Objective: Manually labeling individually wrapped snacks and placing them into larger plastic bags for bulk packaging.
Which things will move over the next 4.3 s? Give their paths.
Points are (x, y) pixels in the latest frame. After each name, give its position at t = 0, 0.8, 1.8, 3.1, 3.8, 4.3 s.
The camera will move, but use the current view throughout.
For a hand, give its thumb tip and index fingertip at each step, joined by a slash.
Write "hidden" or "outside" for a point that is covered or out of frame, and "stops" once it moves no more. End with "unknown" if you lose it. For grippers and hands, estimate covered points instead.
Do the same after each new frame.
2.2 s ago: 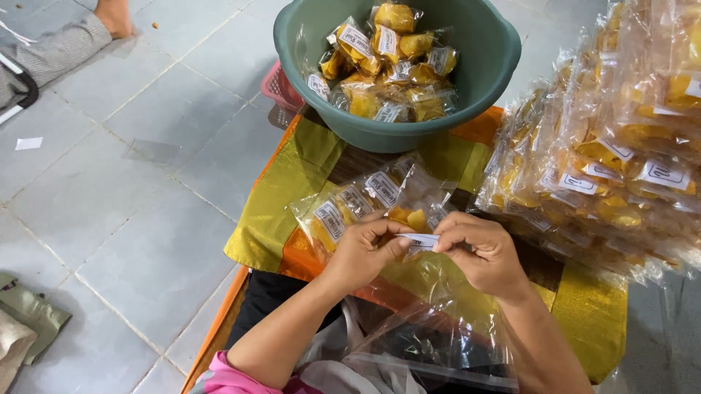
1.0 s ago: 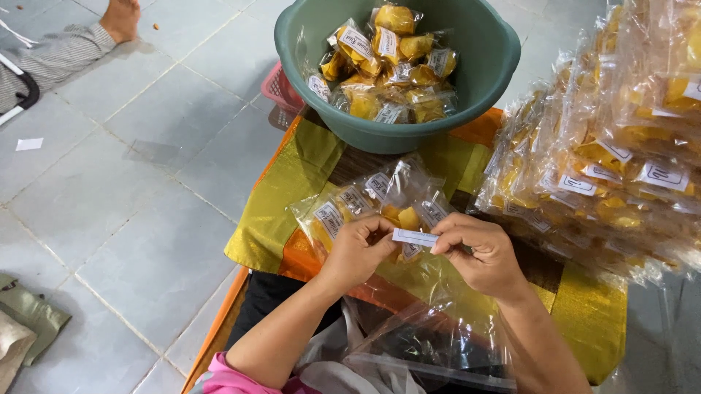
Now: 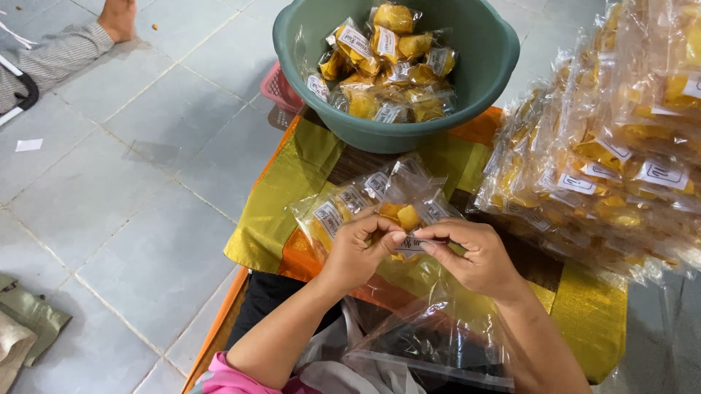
white printed paper label: (412, 243) (417, 246) (474, 189) (446, 198) (426, 208) (405, 203)
small clear packet of yellow chips: (401, 212) (406, 217) (390, 212) (398, 196) (389, 198) (384, 197)
left hand: (402, 236)/(400, 236) (405, 238)/(405, 240) (390, 239)/(369, 185) (389, 199)/(365, 149) (374, 214)/(372, 161) (375, 212)/(369, 163)
right hand: (423, 246)/(415, 238) (418, 251)/(415, 241) (492, 202)/(497, 189) (472, 194)/(464, 187) (458, 206)/(464, 194) (471, 216)/(442, 201)

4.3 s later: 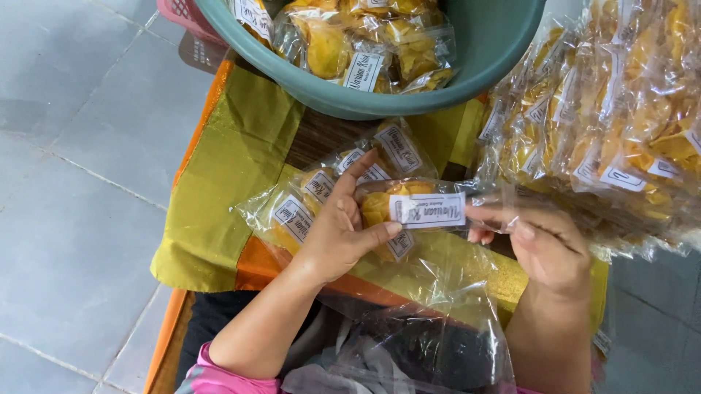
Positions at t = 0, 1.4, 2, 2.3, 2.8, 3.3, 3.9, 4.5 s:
white printed paper label: (428, 209) (472, 203) (445, 196) (481, 197) (483, 220) (442, 227) (425, 234) (427, 231)
small clear packet of yellow chips: (403, 205) (420, 232) (433, 246) (397, 205) (400, 210) (411, 223) (417, 227) (417, 225)
left hand: (395, 229)/(376, 153) (394, 238)/(399, 179) (410, 255)/(417, 193) (366, 210)/(365, 159) (366, 209)/(367, 164) (380, 219)/(387, 178) (378, 214)/(399, 187) (377, 242)/(399, 181)
right hand: (518, 230)/(483, 212) (486, 212)/(540, 168) (465, 226)/(478, 179) (516, 200)/(524, 195) (518, 224)/(538, 214) (490, 242)/(493, 233) (529, 278)/(516, 254) (539, 280)/(486, 244)

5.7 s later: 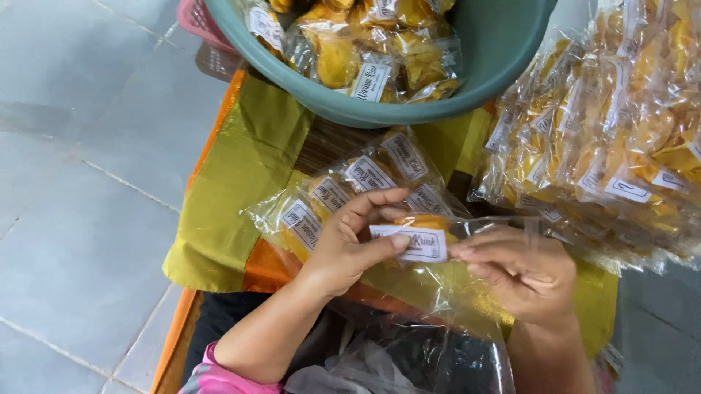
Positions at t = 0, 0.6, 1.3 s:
white printed paper label: (409, 243) (400, 304) hidden
small clear packet of yellow chips: (422, 233) (419, 291) (420, 266)
left hand: (401, 243)/(405, 196) (425, 291)/(425, 276) (430, 277)/(422, 276)
right hand: (470, 268)/(471, 253) (462, 294)/(466, 286) (447, 282)/(443, 262)

